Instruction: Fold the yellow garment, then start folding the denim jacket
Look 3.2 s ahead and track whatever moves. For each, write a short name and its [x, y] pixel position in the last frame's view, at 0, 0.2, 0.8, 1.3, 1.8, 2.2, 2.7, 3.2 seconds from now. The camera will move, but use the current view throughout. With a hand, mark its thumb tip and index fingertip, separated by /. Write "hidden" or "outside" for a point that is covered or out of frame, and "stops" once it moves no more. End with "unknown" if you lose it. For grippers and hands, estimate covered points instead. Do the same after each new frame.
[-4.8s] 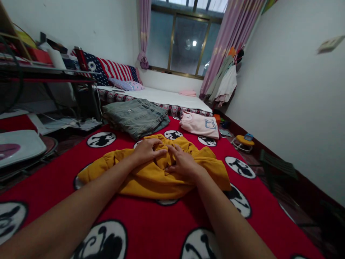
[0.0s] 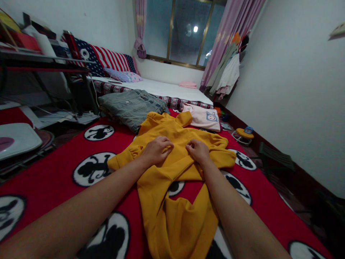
yellow long-sleeved garment: [174, 165] [174, 164] [178, 167] [175, 165] [176, 153] [175, 149] [172, 147] [172, 147]
left hand: [172, 151]/[174, 148] [174, 157]/[176, 147] [170, 170]/[179, 159] [136, 189]/[135, 181] [139, 160]/[138, 158] [143, 152]/[138, 151] [137, 146]/[135, 148] [138, 146]/[137, 149]
right hand: [187, 146]/[187, 147] [188, 149]/[188, 148] [242, 175]/[238, 170] [220, 203]/[218, 182] [237, 134]/[231, 133] [224, 182]/[225, 164] [227, 141]/[230, 131] [224, 150]/[231, 144]

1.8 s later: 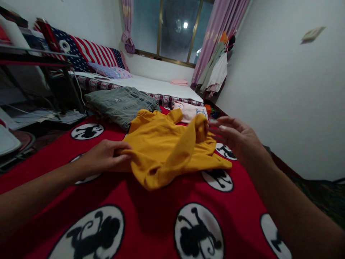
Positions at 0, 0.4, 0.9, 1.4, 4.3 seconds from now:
yellow long-sleeved garment: [166, 147] [166, 145] [163, 143] [163, 143] [173, 166]
left hand: [131, 157]/[130, 154] [135, 149]/[130, 148] [129, 143]/[127, 145] [129, 143]/[128, 146] [147, 141]/[150, 141]
right hand: [218, 129]/[214, 128] [211, 172]/[212, 157] [213, 136]/[216, 126] [212, 144]/[218, 139] [210, 139]/[210, 141]

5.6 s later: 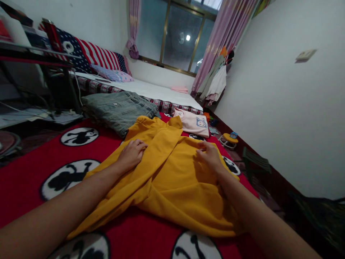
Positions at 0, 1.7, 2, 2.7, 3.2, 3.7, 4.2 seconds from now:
yellow long-sleeved garment: [164, 176] [169, 178] [168, 177] [156, 178] [156, 183] [156, 182] [162, 179]
left hand: [143, 150]/[148, 148] [135, 146]/[136, 143] [135, 146]/[137, 143] [140, 147]/[142, 143] [138, 147]/[135, 139] [126, 141]/[129, 136] [152, 164]/[156, 152]
right hand: [198, 151]/[196, 145] [207, 145]/[209, 145] [211, 140]/[211, 139] unknown

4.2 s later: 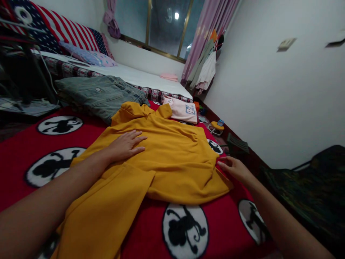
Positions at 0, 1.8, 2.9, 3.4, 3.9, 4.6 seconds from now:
yellow long-sleeved garment: [154, 162] [158, 147] [157, 140] [158, 140] [155, 143] [160, 141]
right hand: [217, 164]/[216, 161] [186, 168]/[184, 163] [239, 158]/[235, 157] [216, 156]/[217, 151] [212, 159]/[211, 155] [196, 144]/[197, 146]

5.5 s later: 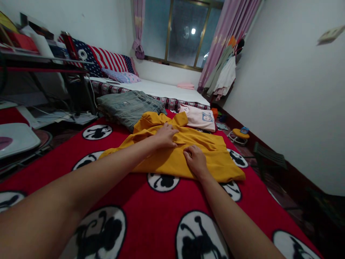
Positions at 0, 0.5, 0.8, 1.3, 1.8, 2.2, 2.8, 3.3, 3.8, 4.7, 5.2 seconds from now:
left hand: [176, 146]/[177, 134] [170, 122]/[171, 114] [151, 139]/[156, 140] [154, 141]/[155, 135] [148, 140]/[141, 128] [138, 132]/[144, 129] [154, 153]/[150, 155] [134, 151]/[131, 151] [120, 150]/[123, 144] [151, 153]/[156, 155] [162, 140]/[162, 133]
right hand: [186, 151]/[184, 153] [190, 150]/[188, 148] [190, 151]/[188, 148] [184, 134]/[187, 129] [196, 113]/[196, 114] [226, 130]/[227, 130] [229, 160]/[229, 161] [180, 157]/[178, 148] [180, 156]/[180, 148] [179, 160]/[176, 152] [184, 154]/[183, 148]

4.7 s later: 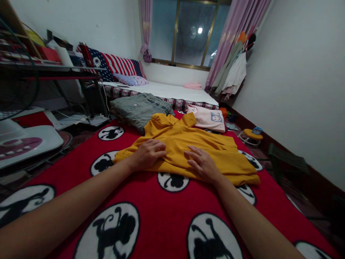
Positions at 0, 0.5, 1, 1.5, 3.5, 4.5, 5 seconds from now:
yellow long-sleeved garment: [178, 147] [180, 149] [183, 149] [188, 151] [181, 182] [183, 182] [177, 178]
left hand: [160, 154]/[165, 156] [171, 141]/[170, 134] [182, 153]/[182, 146] [183, 159]/[183, 147] [166, 170]/[167, 167] [174, 130]/[173, 122] [167, 106]/[169, 100]
right hand: [188, 161]/[184, 153] [193, 155]/[192, 149] [189, 158]/[189, 148] [207, 164]/[209, 152] [237, 174]/[231, 168] [212, 148]/[213, 145] [215, 145]/[215, 146]

